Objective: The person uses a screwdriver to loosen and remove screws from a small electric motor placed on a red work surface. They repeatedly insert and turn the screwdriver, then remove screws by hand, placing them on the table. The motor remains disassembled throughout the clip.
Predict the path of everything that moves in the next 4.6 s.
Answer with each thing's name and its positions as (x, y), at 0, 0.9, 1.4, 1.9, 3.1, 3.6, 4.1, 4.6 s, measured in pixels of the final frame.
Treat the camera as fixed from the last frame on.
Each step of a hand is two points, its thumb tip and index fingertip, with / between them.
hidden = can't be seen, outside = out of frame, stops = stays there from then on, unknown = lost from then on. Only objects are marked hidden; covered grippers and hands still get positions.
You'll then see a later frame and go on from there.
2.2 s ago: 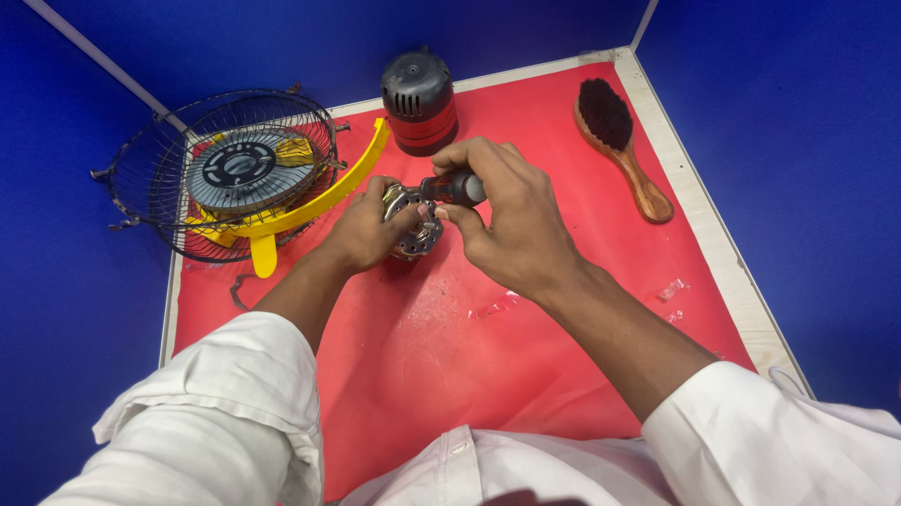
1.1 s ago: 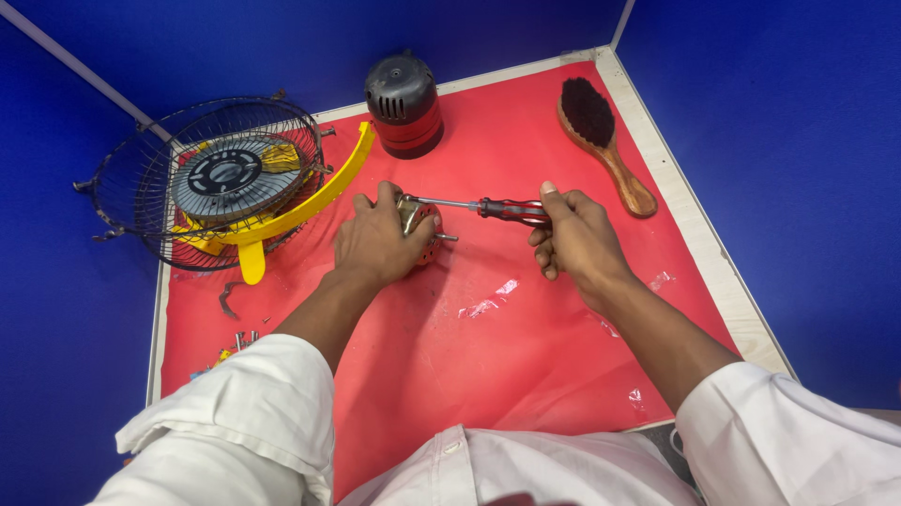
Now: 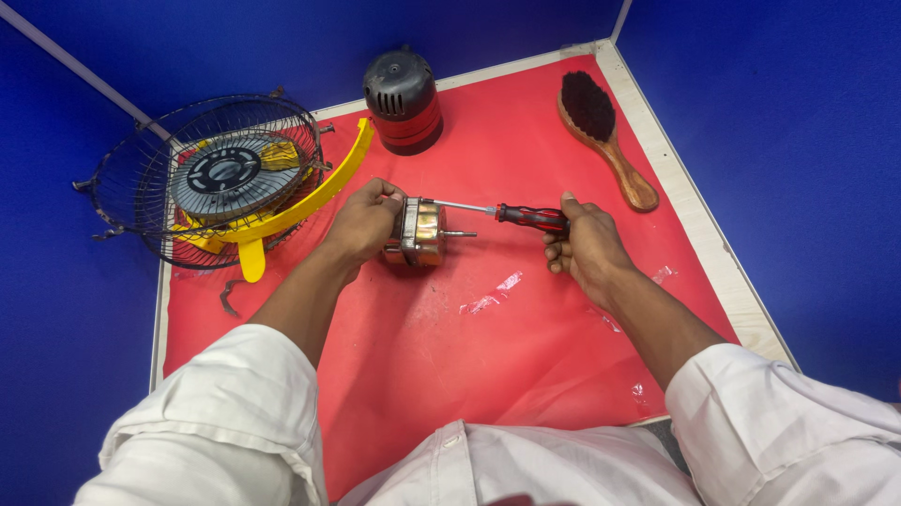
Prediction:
right hand: (570, 196)/(560, 219) (556, 206)/(555, 209) (563, 198)/(557, 213) (561, 200)/(554, 216) (552, 231)/(557, 214) (554, 220)/(563, 208) (553, 226)/(560, 205) (553, 216)/(559, 208)

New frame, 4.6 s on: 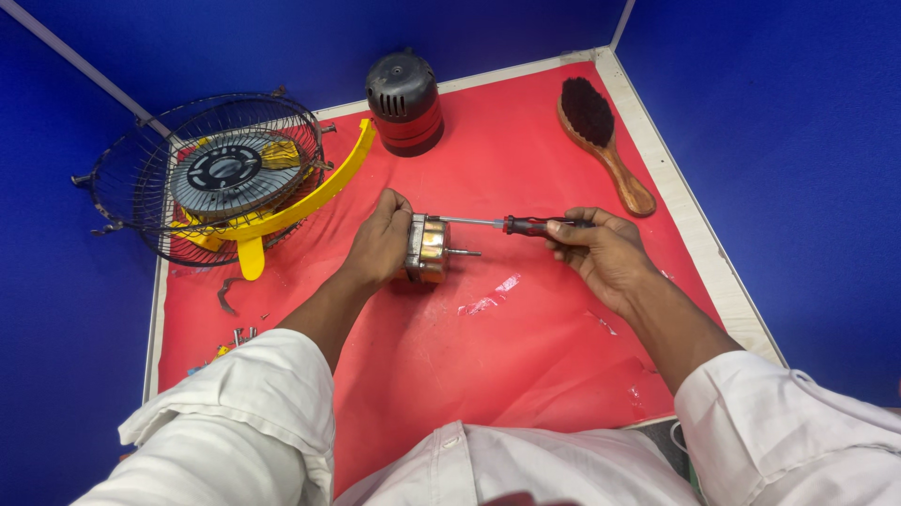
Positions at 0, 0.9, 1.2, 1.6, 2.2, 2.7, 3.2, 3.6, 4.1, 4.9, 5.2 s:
right hand: (556, 224)/(563, 216) (554, 224)/(552, 231) (550, 244)/(552, 223) (558, 241)/(566, 212) (564, 238)/(567, 223) (558, 251)/(561, 219) (559, 234)/(563, 216) (560, 223)/(552, 227) (561, 221)/(554, 224) (552, 249)/(556, 220) (559, 224)/(555, 224)

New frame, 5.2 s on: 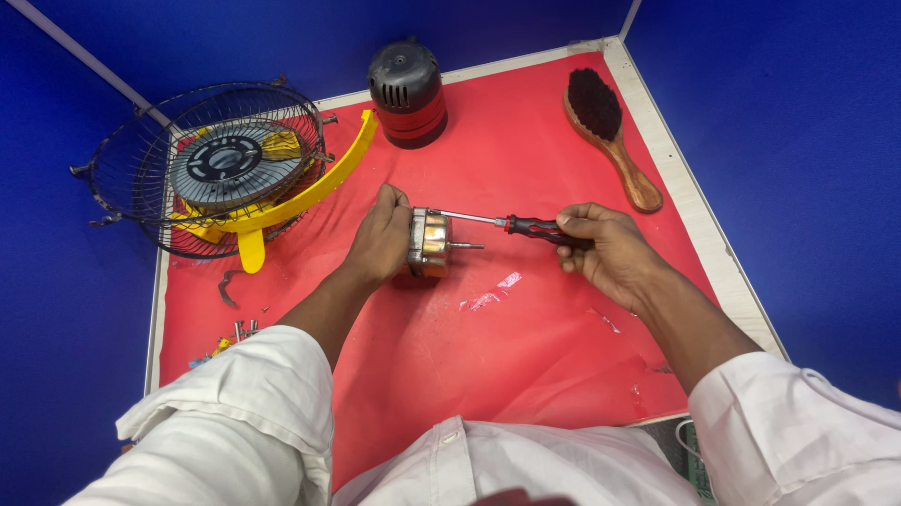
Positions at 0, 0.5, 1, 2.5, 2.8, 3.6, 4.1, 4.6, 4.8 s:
right hand: (563, 219)/(559, 219) (561, 215)/(555, 220) (563, 217)/(556, 220) (557, 226)/(550, 231) (561, 250)/(561, 227) (554, 220)/(550, 223) (558, 211)/(552, 224) (563, 216)/(554, 223) (558, 220)/(550, 220)

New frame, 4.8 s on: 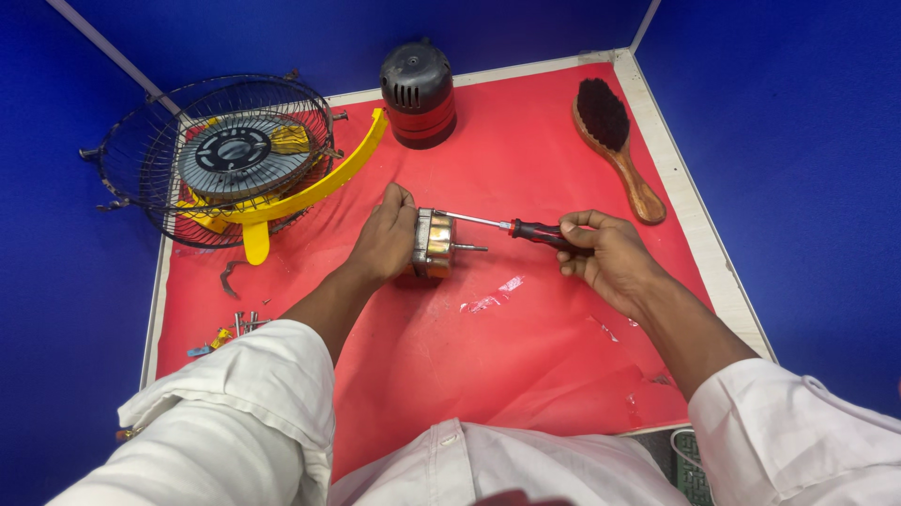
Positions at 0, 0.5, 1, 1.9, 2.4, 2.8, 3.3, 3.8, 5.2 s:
right hand: (566, 225)/(558, 225) (569, 217)/(562, 219) (560, 228)/(557, 226) (569, 223)/(561, 221) (564, 229)/(559, 228) (566, 244)/(565, 216) (561, 247)/(562, 218) (572, 226)/(570, 212) (566, 220)/(572, 210)

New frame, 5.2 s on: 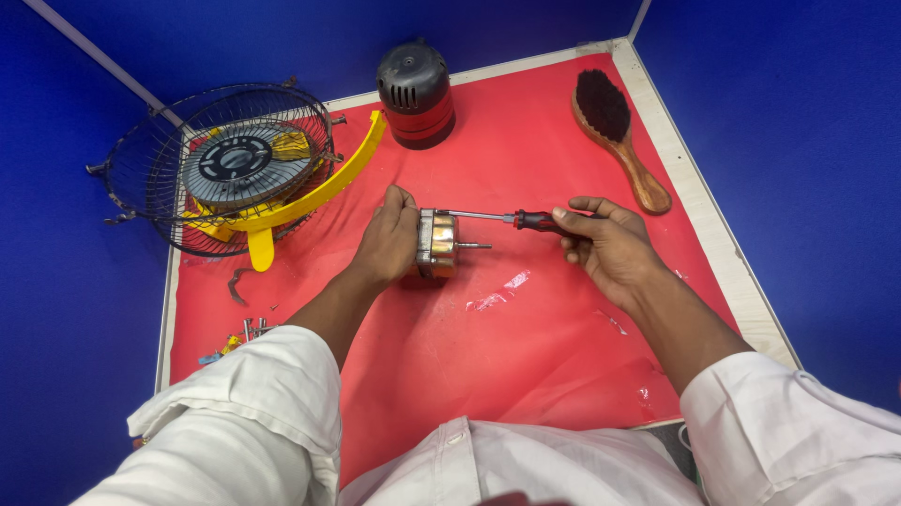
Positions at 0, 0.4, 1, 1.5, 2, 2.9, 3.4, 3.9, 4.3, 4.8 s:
right hand: (564, 217)/(571, 207) (565, 208)/(567, 215) (567, 207)/(557, 223) (564, 207)/(560, 215) (569, 224)/(558, 227) (569, 221)/(566, 224) (561, 224)/(556, 224) (563, 242)/(558, 223) (573, 242)/(575, 215) (570, 223)/(568, 218)

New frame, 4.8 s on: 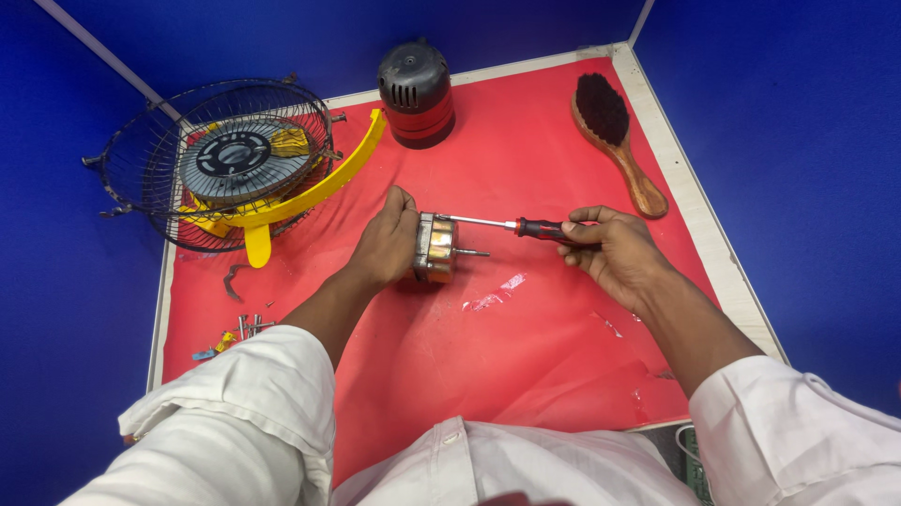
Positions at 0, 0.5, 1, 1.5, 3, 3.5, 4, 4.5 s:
right hand: (571, 225)/(569, 220) (576, 211)/(572, 220) (578, 202)/(568, 209) (567, 221)/(574, 207) (571, 222)/(573, 214) (573, 234)/(574, 214) (575, 200)/(571, 215) (572, 213)/(569, 225)

